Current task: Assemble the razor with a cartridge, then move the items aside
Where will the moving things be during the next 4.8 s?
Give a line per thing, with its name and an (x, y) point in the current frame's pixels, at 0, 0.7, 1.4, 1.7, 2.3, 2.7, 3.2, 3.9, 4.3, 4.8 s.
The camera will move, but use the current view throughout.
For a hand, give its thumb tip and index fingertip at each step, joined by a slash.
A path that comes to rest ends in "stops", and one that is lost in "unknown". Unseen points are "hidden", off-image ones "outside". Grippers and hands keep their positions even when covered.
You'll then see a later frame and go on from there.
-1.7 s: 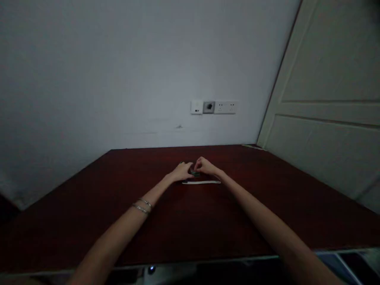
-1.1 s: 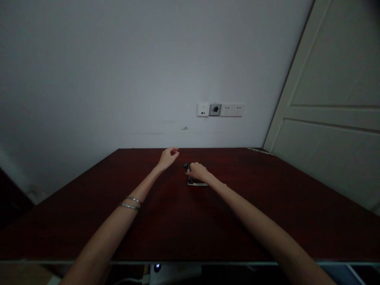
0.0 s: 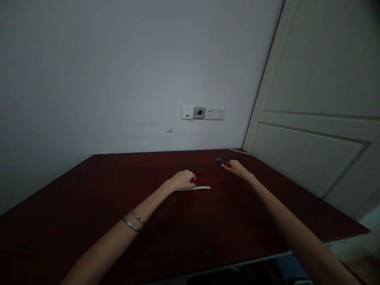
grey and black razor handle: (223, 165) (231, 171) stops
white toothbrush: (196, 188) (194, 185) (203, 170) (211, 166) (244, 174) stops
clear case of green razor cartridges: (185, 178) (185, 178) (185, 178) (185, 178) (185, 178) (185, 179) (191, 178) (209, 180) (233, 171) (251, 173)
green razor cartridge head: (218, 160) (226, 165) stops
left hand: (194, 185)/(196, 184) (195, 189)/(199, 190) (209, 182)/(211, 183) (213, 177)/(217, 176) (188, 187)/(188, 172) (186, 186)/(187, 173) (190, 184)/(192, 169) (209, 187)/(212, 168) (209, 178)/(209, 163) (198, 173)/(198, 163)
right hand: (223, 167)/(227, 172) (232, 173)/(236, 175) (216, 185)/(216, 187) (222, 181)/(221, 183) (250, 182)/(250, 185) (249, 182)/(250, 186) (234, 178)/(231, 174) (216, 187)/(207, 176) (236, 176)/(229, 169) (259, 176)/(247, 172)

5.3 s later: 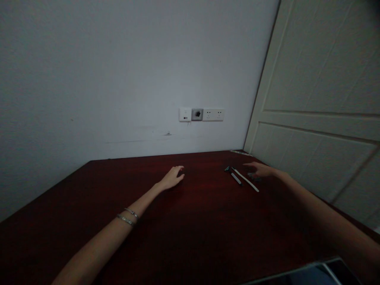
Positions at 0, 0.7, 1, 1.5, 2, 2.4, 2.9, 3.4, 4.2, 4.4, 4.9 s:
grey and black razor handle: (235, 177) (235, 177) (235, 177) (235, 177) (235, 177) (235, 177) (233, 175) (208, 169) (179, 177) (166, 181) (162, 184)
green razor cartridge head: (227, 169) (227, 169) (227, 169) (227, 169) (227, 169) (227, 169) (227, 168) (201, 157) (176, 160) (166, 167) (164, 174)
left hand: (184, 175)/(184, 168) (158, 182)/(158, 178) (158, 183)/(159, 179) (157, 183)/(159, 179) (157, 183)/(159, 180) (157, 183)/(159, 179) (162, 180)/(166, 178) (191, 172)/(191, 174) (180, 170)/(179, 176) (167, 176)/(165, 181) (163, 182)/(162, 183)
right hand: (254, 176)/(242, 166) (206, 178)/(202, 174) (205, 178)/(203, 174) (206, 178)/(203, 174) (208, 176)/(206, 173) (230, 173)/(235, 171) (234, 177)/(237, 175) (209, 171)/(209, 171) (207, 169)/(206, 168) (231, 169)/(232, 170) (241, 176)/(246, 175)

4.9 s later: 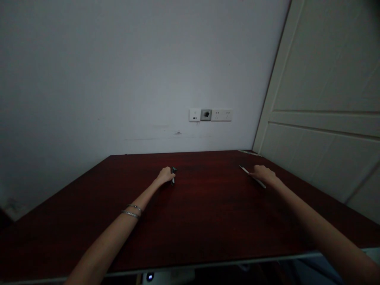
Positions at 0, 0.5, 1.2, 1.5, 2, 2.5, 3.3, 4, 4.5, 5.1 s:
grey and black razor handle: (173, 177) (173, 177) (173, 178) (173, 175) (173, 175) (174, 174) (186, 169) (173, 177) stops
white toothbrush: (252, 177) (252, 176) (225, 176) (199, 178) (190, 179) stops
clear case of green razor cartridges: (262, 175) (262, 175) (262, 175) (262, 175) (262, 175) (262, 175) (263, 173) (207, 170) (203, 173) (203, 173)
left hand: (174, 176)/(172, 177) (176, 174)/(172, 177) (173, 172)/(171, 178) (177, 177)/(172, 178) (176, 179)/(172, 178) (176, 172)/(172, 174) (186, 169)/(184, 173) (174, 174)/(171, 177) (175, 176)/(171, 178) (178, 178)/(172, 179)
right hand: (249, 174)/(254, 173) (250, 177)/(254, 177) (225, 176)/(227, 179) (199, 177)/(200, 179) (189, 180)/(192, 181) (221, 167)/(222, 163) (260, 177)/(261, 169) (205, 176)/(206, 165) (200, 177)/(202, 168) (200, 178)/(201, 170)

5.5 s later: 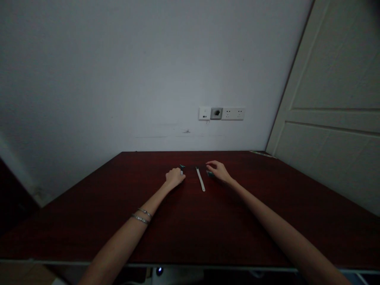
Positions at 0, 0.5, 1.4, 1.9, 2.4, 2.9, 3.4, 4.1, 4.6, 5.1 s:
grey and black razor handle: (182, 173) (194, 167) (197, 175) (197, 178) (199, 175) (199, 170) (196, 161) (188, 163) (188, 164) (188, 166)
white toothbrush: (201, 179) (201, 179) (201, 179) (201, 179) (201, 179) (201, 179) (201, 179) (200, 174) (207, 154) (203, 160)
green razor cartridge head: (182, 166) (196, 155) (192, 164) (191, 167) (186, 169) (188, 176) stops
left hand: (184, 176)/(180, 175) (196, 170)/(193, 173) (185, 157)/(196, 161) (188, 158)/(199, 162) (184, 159)/(192, 164) (186, 160)/(191, 166) (201, 169)/(202, 161) (191, 165)/(192, 162) (189, 168)/(191, 166) (189, 167)/(192, 167)
right hand: (208, 166)/(206, 165) (194, 163)/(193, 167) (193, 164)/(195, 173) (193, 166)/(194, 176) (198, 162)/(196, 171) (199, 163)/(195, 166) (195, 159)/(195, 157) (200, 177)/(199, 174) (212, 160)/(205, 153) (211, 163)/(204, 158)

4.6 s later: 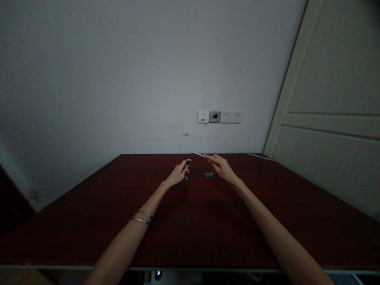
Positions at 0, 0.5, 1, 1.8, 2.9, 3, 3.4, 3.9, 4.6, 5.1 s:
grey and black razor handle: (186, 167) (187, 169) (188, 169) (193, 171) (192, 168) (192, 168) (193, 169) (193, 169) (193, 170) (189, 167)
white toothbrush: (205, 157) (201, 163) (209, 161) (207, 159) (201, 163) (201, 168) (202, 169) (203, 166) (197, 170) (204, 162)
left hand: (188, 170)/(190, 168) (188, 170)/(190, 169) (189, 172)/(191, 170) (196, 174)/(196, 172) (196, 172)/(195, 169) (195, 170)/(195, 168) (197, 173)/(196, 170) (196, 172)/(195, 169) (197, 173)/(196, 169) (191, 169)/(192, 167)
right hand: (210, 162)/(203, 156) (210, 166)/(202, 161) (214, 164)/(205, 159) (215, 162)/(205, 156) (201, 166)/(199, 157) (202, 169)/(199, 162) (202, 169)/(201, 161) (201, 168)/(202, 161) (196, 170)/(196, 162) (205, 165)/(201, 158)

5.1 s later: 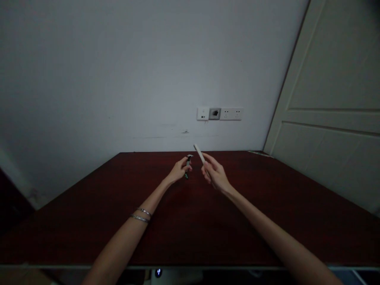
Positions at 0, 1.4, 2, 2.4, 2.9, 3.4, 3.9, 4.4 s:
white toothbrush: (202, 159) (204, 174) (207, 168) (207, 166) (209, 162) (204, 161) (206, 178) (206, 183)
right hand: (204, 163)/(200, 155) (206, 173)/(200, 170) (209, 171)/(203, 167) (209, 167)/(204, 163) (209, 163)/(206, 159) (204, 162)/(201, 158) (207, 179)/(203, 179) (207, 180)/(203, 181)

